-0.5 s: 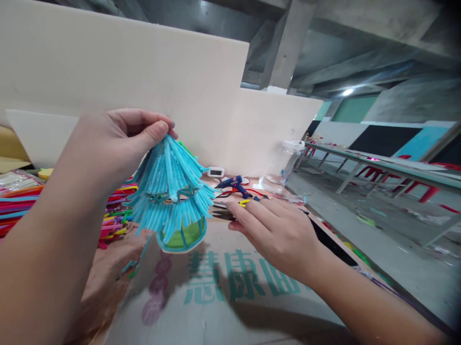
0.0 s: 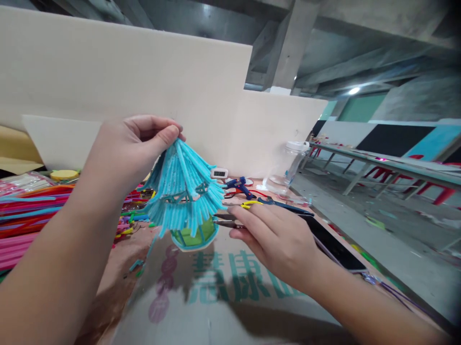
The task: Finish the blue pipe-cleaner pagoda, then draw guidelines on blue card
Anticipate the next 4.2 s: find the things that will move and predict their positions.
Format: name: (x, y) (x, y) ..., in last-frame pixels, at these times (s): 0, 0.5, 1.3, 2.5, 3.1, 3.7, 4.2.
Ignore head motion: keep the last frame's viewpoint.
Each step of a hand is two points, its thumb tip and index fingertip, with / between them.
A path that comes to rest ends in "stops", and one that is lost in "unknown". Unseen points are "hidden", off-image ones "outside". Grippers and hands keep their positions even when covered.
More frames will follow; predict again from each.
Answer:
blue pipe-cleaner pagoda: (184, 196) (185, 198) (185, 198) (185, 199) (185, 198) (187, 200) (194, 204)
small metal snips: (230, 221) (232, 215) (233, 215) (233, 214) (233, 214) (233, 214) (240, 252)
left hand: (180, 130)/(180, 130) (179, 130)/(180, 130) (179, 131)/(179, 131) (181, 130)/(181, 131) (180, 131)/(180, 131) (184, 131)/(182, 132) (196, 138)/(197, 140)
right hand: (232, 233)/(232, 212) (234, 227)/(233, 205) (236, 225)/(235, 205) (234, 225)/(232, 206) (235, 224)/(235, 205) (237, 225)/(233, 205) (241, 237)/(227, 222)

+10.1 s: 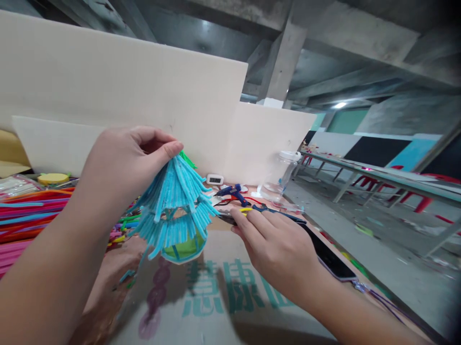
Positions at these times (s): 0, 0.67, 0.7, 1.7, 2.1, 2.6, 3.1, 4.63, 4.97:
small metal snips: (228, 219) (228, 219) (228, 219) (227, 219) (227, 219) (227, 220) (226, 220) (238, 212) (222, 223)
left hand: (178, 146)/(176, 148) (179, 146)/(178, 147) (179, 146)/(178, 147) (179, 145)/(176, 146) (179, 145)/(176, 145) (181, 146)/(172, 148) (183, 148)/(170, 145) (179, 153)/(177, 152) (188, 167)/(187, 168)
right hand: (236, 230)/(232, 212) (236, 230)/(231, 212) (236, 230)/(231, 212) (236, 228)/(230, 212) (235, 229)/(231, 213) (234, 229)/(231, 213) (234, 229)/(231, 213) (240, 221)/(231, 211) (223, 226)/(218, 229)

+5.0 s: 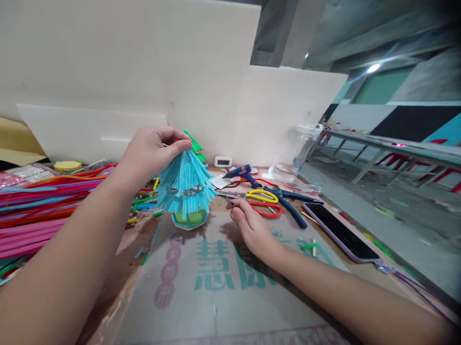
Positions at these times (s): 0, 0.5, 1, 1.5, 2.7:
small metal snips: (231, 204) (222, 229) (221, 233) (222, 233) (220, 225)
left hand: (192, 144)/(190, 146) (192, 148)/(191, 150) (195, 154)/(193, 155) stops
right hand: (232, 207)/(227, 210) (221, 217)/(216, 232) (219, 222)/(213, 237) stops

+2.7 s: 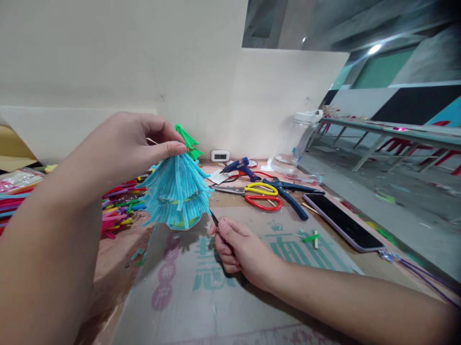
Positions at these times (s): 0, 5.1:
blue pipe-cleaner pagoda: (178, 192) (215, 149)
small metal snips: (216, 222) (228, 186)
left hand: (182, 147)/(181, 149) (216, 125)/(211, 121)
right hand: (216, 218)/(213, 232) (233, 189)/(228, 191)

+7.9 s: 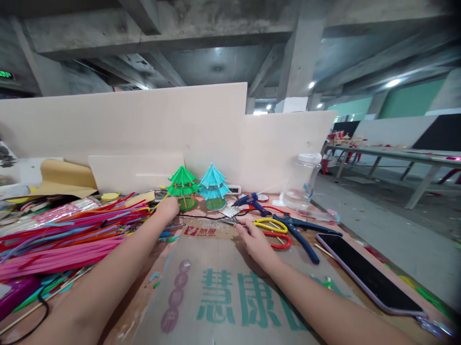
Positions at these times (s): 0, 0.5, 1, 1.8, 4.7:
cardboard sheet with green printed characters: (241, 295) (241, 295) (241, 295) (241, 295) (221, 341)
left hand: (183, 208)/(180, 202) (212, 210)/(209, 205) (207, 208)/(204, 203) (198, 213)/(195, 208) (187, 255)/(184, 251)
right hand: (237, 225)/(234, 225) (236, 225)/(233, 226) (236, 225)/(233, 226) (232, 226)/(232, 219) (156, 269)/(177, 293)

